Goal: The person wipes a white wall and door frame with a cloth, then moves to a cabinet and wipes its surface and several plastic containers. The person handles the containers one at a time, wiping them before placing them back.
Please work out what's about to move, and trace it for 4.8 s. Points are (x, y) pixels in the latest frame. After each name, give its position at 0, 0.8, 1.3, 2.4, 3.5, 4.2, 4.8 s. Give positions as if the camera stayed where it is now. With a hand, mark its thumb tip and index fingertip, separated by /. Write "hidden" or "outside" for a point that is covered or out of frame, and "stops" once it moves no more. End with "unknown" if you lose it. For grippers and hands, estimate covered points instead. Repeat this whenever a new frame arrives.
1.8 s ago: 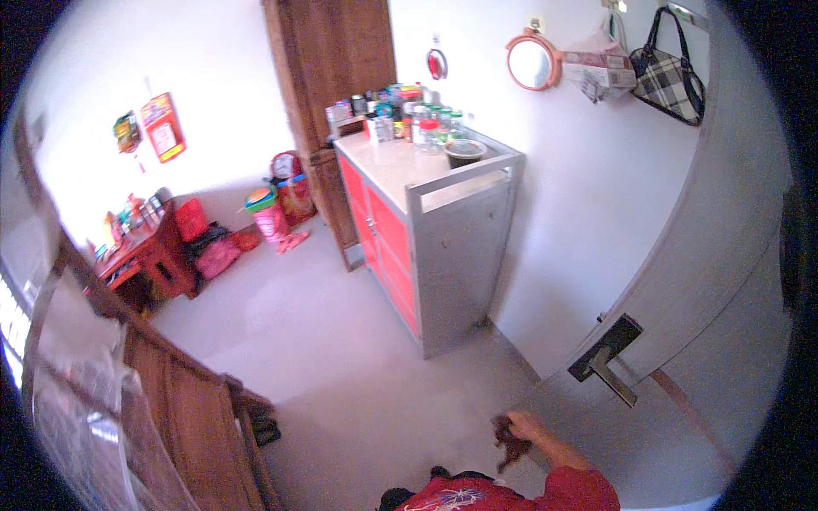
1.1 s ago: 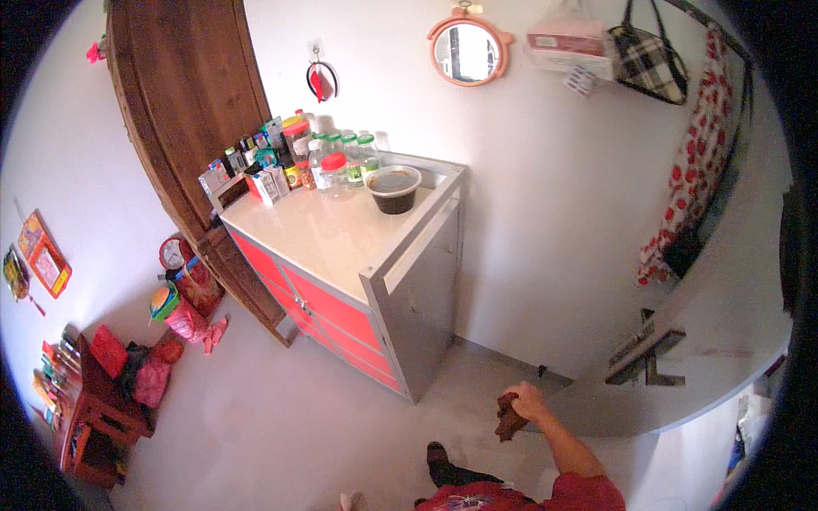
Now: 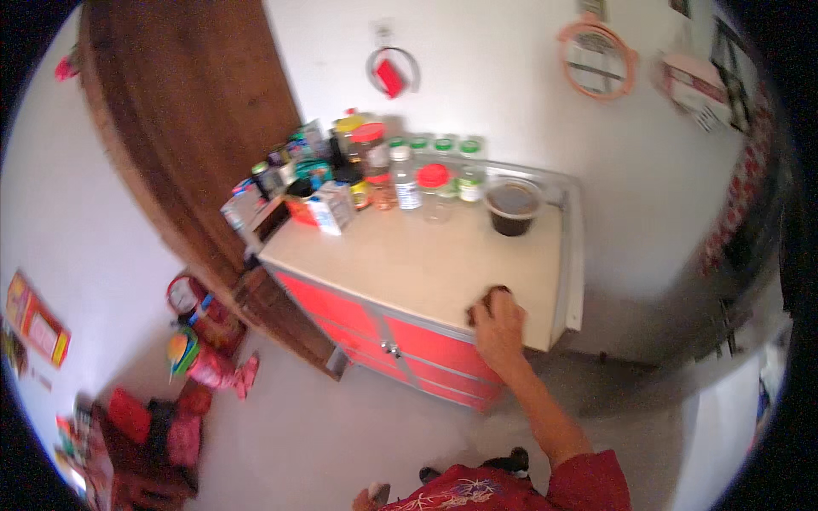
brown cloth: (487, 304) (526, 446) (602, 507) hidden (724, 340) (757, 271) (750, 229)
grey door: (741, 332) (741, 332) (741, 332) (741, 332) (757, 310) (761, 261) (754, 254)
white rag: (380, 492) (475, 467) (616, 482) hidden hidden hidden hidden
left hand: (376, 483)/(385, 482) (478, 460)/(478, 456) (598, 474)/(598, 470) (677, 488)/(676, 483) (732, 299)/(718, 282) (716, 282)/(709, 273) (704, 255)/(697, 251)
right hand: (476, 315)/(481, 310) (521, 432)/(527, 427) (611, 487)/(610, 477) unknown

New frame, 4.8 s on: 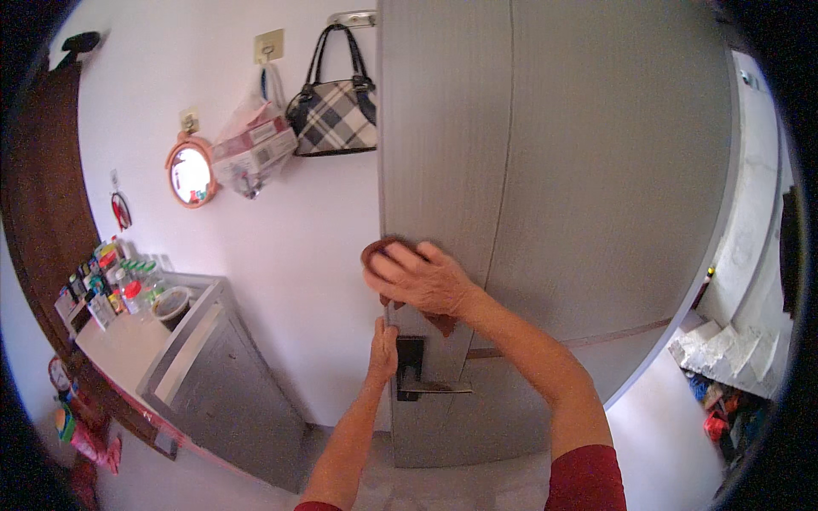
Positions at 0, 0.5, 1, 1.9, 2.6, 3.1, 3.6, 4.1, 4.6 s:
brown cloth: (406, 281) (531, 233) (574, 298) (525, 247) (610, 364) (663, 276) (474, 270) (436, 317) (593, 332)
grey door: (543, 287) (505, 283) (496, 297) (531, 284) (533, 289) (521, 292) (525, 288) (522, 295) (534, 307)
left hand: (390, 326)/(390, 322) (373, 326)/(375, 327) (343, 323)/(338, 316) (344, 317)/(337, 309) (295, 317)/(286, 311) (315, 321)/(317, 317) (374, 319)/(380, 321) (370, 318)/(374, 314) (331, 317)/(327, 314)
right hand: (397, 272)/(377, 260) (543, 229)/(548, 214) (584, 297)/(609, 281) (506, 254)/(525, 223) (620, 356)/(623, 358) (666, 266)/(683, 262) (461, 273)/(453, 251) (431, 326)/(412, 316) (589, 330)/(609, 312)

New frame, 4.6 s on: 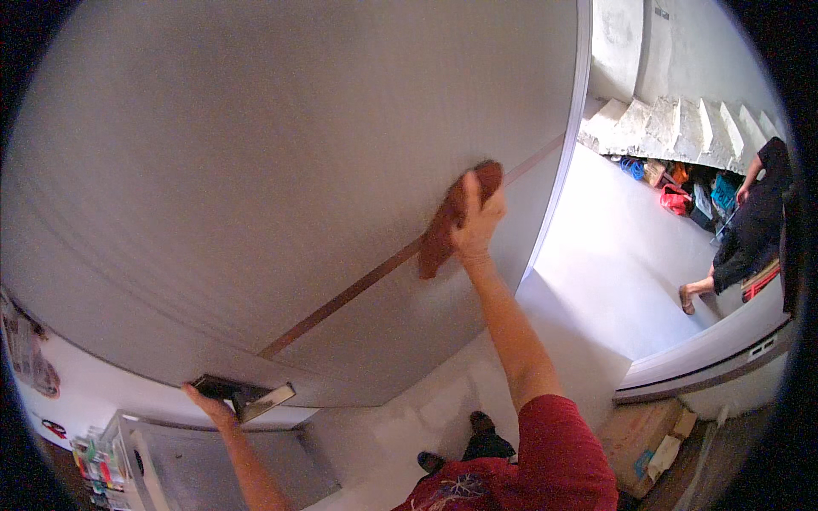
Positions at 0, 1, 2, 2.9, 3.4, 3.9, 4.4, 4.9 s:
brown cloth: (455, 215) (462, 233) (402, 347) (399, 342) (199, 474) (151, 491) (136, 412) (160, 481)
grey door: (351, 230) (318, 268) (268, 309) (344, 248) (276, 345) stops
left hand: (186, 383)/(190, 373) (188, 386)/(193, 376) (196, 382)/(203, 379) (253, 430)/(235, 421) outside outside outside outside
right hand: (450, 210)/(464, 178) (463, 222)/(489, 207) (401, 344)/(406, 342) (384, 348)/(384, 340) (193, 470)/(190, 464) (150, 484)/(141, 476) (133, 408)/(132, 397) (178, 505)/(167, 492)

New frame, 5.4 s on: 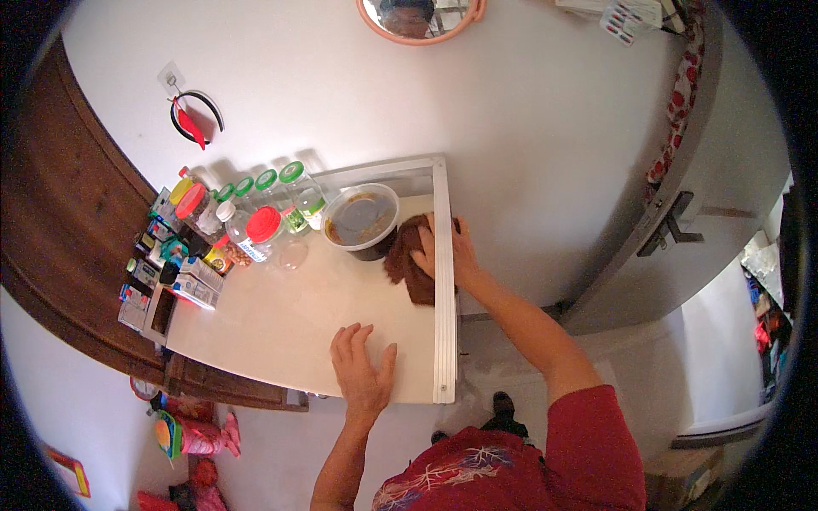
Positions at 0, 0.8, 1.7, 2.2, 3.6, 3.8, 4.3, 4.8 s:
brown cloth: (413, 255) (451, 334) (434, 261) (447, 313) (448, 370) (460, 325) (460, 202) (456, 228)
left hand: (390, 348)/(369, 329) (396, 349)/(382, 332) (382, 356)/(374, 346) (379, 359)/(375, 346) (391, 354)/(392, 345) (397, 356)/(398, 349) (408, 363)/(401, 358) (399, 359)/(389, 347)
right hand: (418, 254)/(424, 228) (454, 345)/(455, 316) (438, 248)/(444, 230) (442, 304)/(439, 294) (445, 362)/(441, 345) (442, 285)/(440, 278) (441, 183)/(441, 166) (436, 225)/(444, 218)

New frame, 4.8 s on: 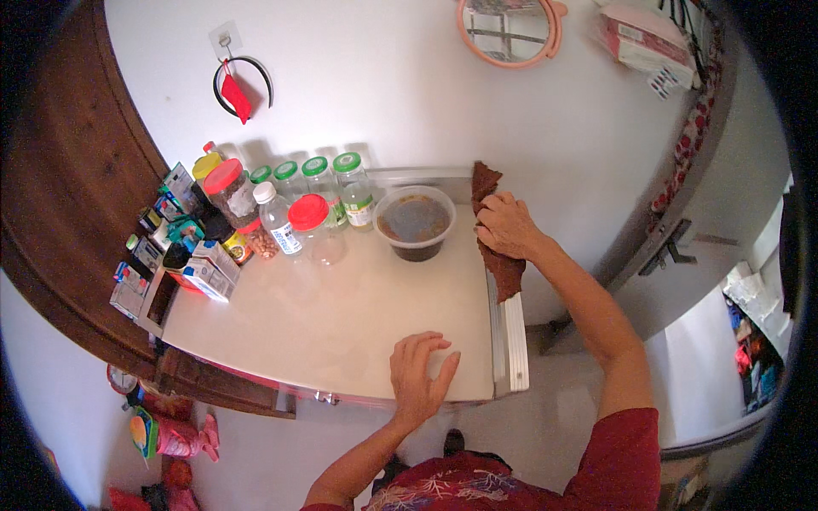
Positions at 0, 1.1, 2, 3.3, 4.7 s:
brown cloth: (498, 236) (305, 302) (459, 312) (395, 310) (400, 353)
round plastic container with dark contents: (415, 221) (415, 221) (415, 221) (325, 323) (299, 334)
left hand: (453, 357)/(445, 344) (262, 337)/(253, 318) (300, 327)/(279, 303) (346, 357)/(301, 302) (309, 371)/(267, 308)
right hand: (481, 232)/(486, 226) (287, 335)/(282, 310) (458, 310)/(462, 302) (392, 335)/(391, 317) (389, 368)/(389, 356)

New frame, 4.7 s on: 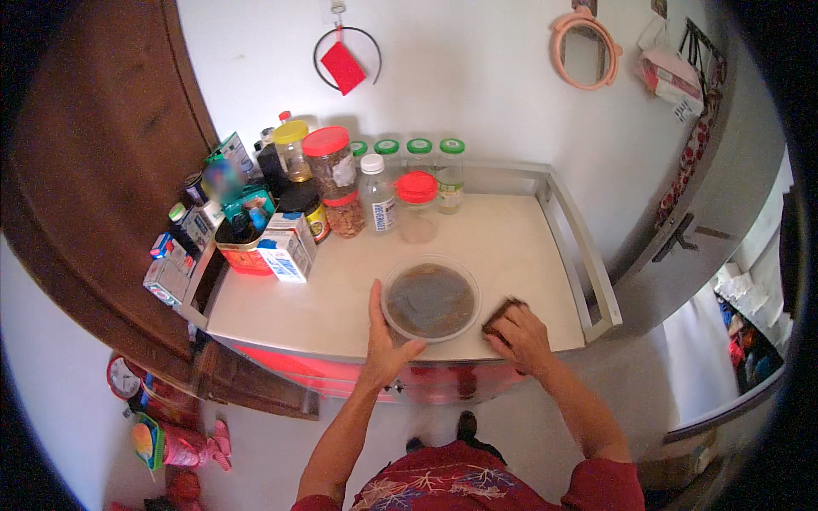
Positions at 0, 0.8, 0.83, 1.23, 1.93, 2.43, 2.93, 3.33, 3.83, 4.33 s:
brown cloth: (504, 319) (444, 300) (445, 303) (448, 324) (454, 307) (457, 353) (493, 303) (430, 246) (484, 297) (501, 342)
round plastic container with dark contents: (431, 301) (418, 305) (420, 307) (430, 299) (420, 305) (429, 303) (435, 301) (436, 296) (447, 317) (453, 355)
left hand: (431, 342)/(371, 283) (446, 340)/(384, 283) (446, 340)/(383, 283) (444, 330)/(377, 281) (446, 335)/(383, 280) (437, 328)/(381, 281) (443, 343)/(386, 288) (438, 340)/(379, 283) (435, 362)/(389, 288) (419, 358)/(391, 311)
right hand: (493, 335)/(493, 324) (406, 268)/(402, 255) (405, 273)/(400, 259) (432, 341)/(408, 332) (431, 281)/(433, 264) (447, 335)/(431, 319) (469, 300)/(467, 278) (442, 245)/(428, 247) (487, 295)/(480, 284) (487, 354)/(501, 326)

